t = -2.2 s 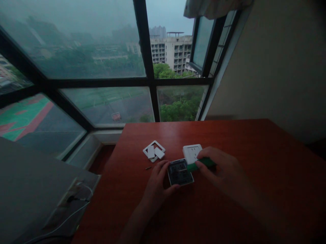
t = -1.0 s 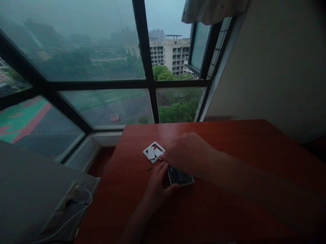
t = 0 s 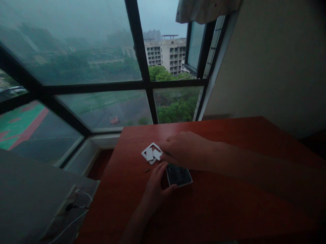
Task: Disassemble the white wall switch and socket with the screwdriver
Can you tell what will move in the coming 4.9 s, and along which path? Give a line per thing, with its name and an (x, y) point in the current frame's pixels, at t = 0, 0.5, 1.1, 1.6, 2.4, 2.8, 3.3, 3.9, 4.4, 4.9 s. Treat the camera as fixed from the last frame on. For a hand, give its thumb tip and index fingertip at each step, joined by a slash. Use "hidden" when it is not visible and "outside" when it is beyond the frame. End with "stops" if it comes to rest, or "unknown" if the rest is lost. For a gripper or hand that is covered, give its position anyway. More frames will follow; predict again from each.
left hand: (173, 184)/(168, 164) (173, 185)/(168, 163) (173, 185)/(168, 163) (174, 184)/(169, 165) (173, 185)/(168, 163) (170, 177)/(170, 163) (171, 170)/(171, 174) (169, 171)/(172, 173) (170, 171)/(173, 172) (170, 171)/(169, 172)
right hand: (165, 156)/(165, 154) (171, 160)/(162, 155) (169, 155)/(168, 148) (167, 161)/(162, 156) (172, 162)/(162, 156) (173, 164)/(161, 157) (161, 162)/(160, 153) (167, 164)/(157, 151) (170, 160)/(165, 154) (164, 159)/(168, 152)

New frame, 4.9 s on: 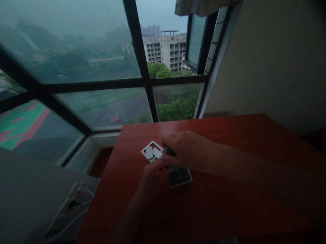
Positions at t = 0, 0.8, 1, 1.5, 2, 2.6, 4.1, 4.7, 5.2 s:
green-handled screwdriver: (171, 152) (195, 160) (196, 163) (193, 163) (190, 162) (192, 164) (203, 168) (210, 176) (213, 177)
left hand: (170, 169)/(169, 170) (167, 172)/(169, 175) (166, 171)/(169, 173) (166, 172)/(169, 173) (169, 173)/(169, 172) (153, 170)/(154, 171) (166, 161)/(167, 162) (169, 164)/(169, 165) (142, 170)/(141, 172)
right hand: (164, 157)/(167, 151) (200, 155)/(197, 152) (200, 159)/(197, 155) (197, 160)/(193, 155) (192, 160)/(189, 156) (197, 160)/(194, 156) (211, 164)/(207, 165) (220, 171)/(216, 172) (223, 167)/(221, 169)

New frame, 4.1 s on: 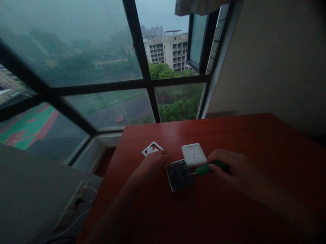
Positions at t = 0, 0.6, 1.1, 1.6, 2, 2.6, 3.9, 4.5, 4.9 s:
green-handled screwdriver: (203, 170) (210, 177) (214, 179) (215, 177) (208, 173) (203, 176) (200, 180) stops
dark switch mechanism plate: (180, 175) (182, 179) (183, 180) (183, 180) (183, 180) (185, 180) (182, 183) (181, 183) (179, 182)
white switch back box: (180, 176) (182, 180) (182, 181) (182, 181) (182, 181) (185, 180) (183, 182) stops
left hand: (167, 161)/(168, 163) (171, 165)/(170, 166) (143, 170)/(142, 172) (146, 170)/(147, 171) (147, 171)/(148, 170) (188, 198)/(180, 167) (178, 199)/(182, 175) (180, 201)/(182, 171) (178, 196)/(178, 167)
right hand: (212, 166)/(208, 166) (221, 173)/(217, 174) (225, 168)/(223, 171) (224, 167)/(222, 170) (221, 173)/(216, 173) (203, 179)/(201, 183) (200, 185)/(197, 184) stops

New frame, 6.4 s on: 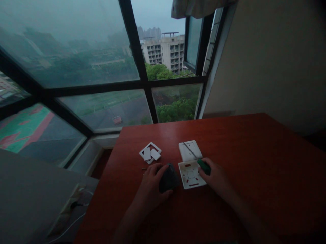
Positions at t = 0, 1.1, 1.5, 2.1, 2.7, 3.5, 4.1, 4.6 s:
green-handled screwdriver: (199, 161) (201, 166) (196, 168) (176, 146) (174, 153) (178, 168) (183, 165) (183, 165)
white switch back box: (192, 174) (189, 176) (188, 176) (164, 156) (126, 142) stops
white switch rocker: (147, 154) (147, 154) (147, 154) (147, 154) (147, 154) (147, 154) (147, 153) (154, 161)
left hand: (167, 191)/(170, 167) (146, 159)/(144, 150) (147, 161)/(147, 152) (160, 160)/(156, 145) (122, 144)/(118, 139) (160, 177)/(159, 165) (149, 158)/(149, 145) (156, 169)/(157, 151)
right hand: (199, 168)/(199, 166) (199, 171)/(199, 170) (197, 174)/(195, 164) (176, 154)/(173, 143) (175, 158)/(172, 154) (178, 173)/(180, 175) (182, 171)/(183, 173) (182, 171)/(183, 173)

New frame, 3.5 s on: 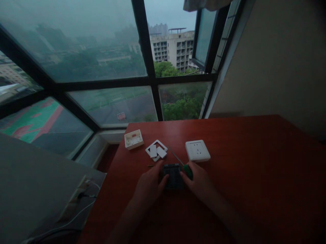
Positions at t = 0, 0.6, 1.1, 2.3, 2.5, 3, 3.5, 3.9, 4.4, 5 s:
white switch rocker: (153, 151) (153, 150) (161, 158) (171, 176) stops
left hand: (166, 175)/(165, 162) (154, 156)/(155, 142) (161, 166)/(163, 148) (170, 177)/(168, 164) (171, 176)/(169, 165) (170, 172)/(169, 167) (170, 170)/(169, 166) (170, 175)/(169, 164) (169, 175)/(170, 167) (165, 156)/(162, 146)
right hand: (183, 172)/(185, 174) (187, 170)/(188, 172) (187, 170)/(188, 173) (177, 176)/(182, 171) (176, 174)/(182, 170) (175, 168)/(182, 169) (176, 170)/(182, 169) (176, 177)/(182, 172) (176, 179)/(181, 173) (179, 171)/(185, 173)

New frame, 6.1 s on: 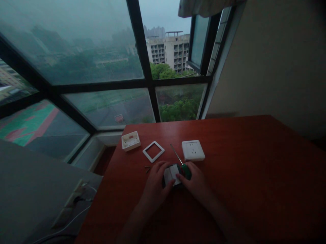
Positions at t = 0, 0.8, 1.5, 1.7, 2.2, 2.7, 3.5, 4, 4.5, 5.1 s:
white square switch frame: (153, 152) (153, 152) (153, 152) (153, 152) (154, 152) (159, 150) (173, 177) stops
left hand: (171, 180)/(172, 164) (172, 180)/(174, 166) (174, 177)/(176, 167) (174, 178)/(176, 167) (155, 160)/(155, 154) (158, 160)/(160, 160) (168, 190)/(172, 186) (167, 193)/(171, 168) (168, 192)/(171, 167) (169, 192)/(172, 165)

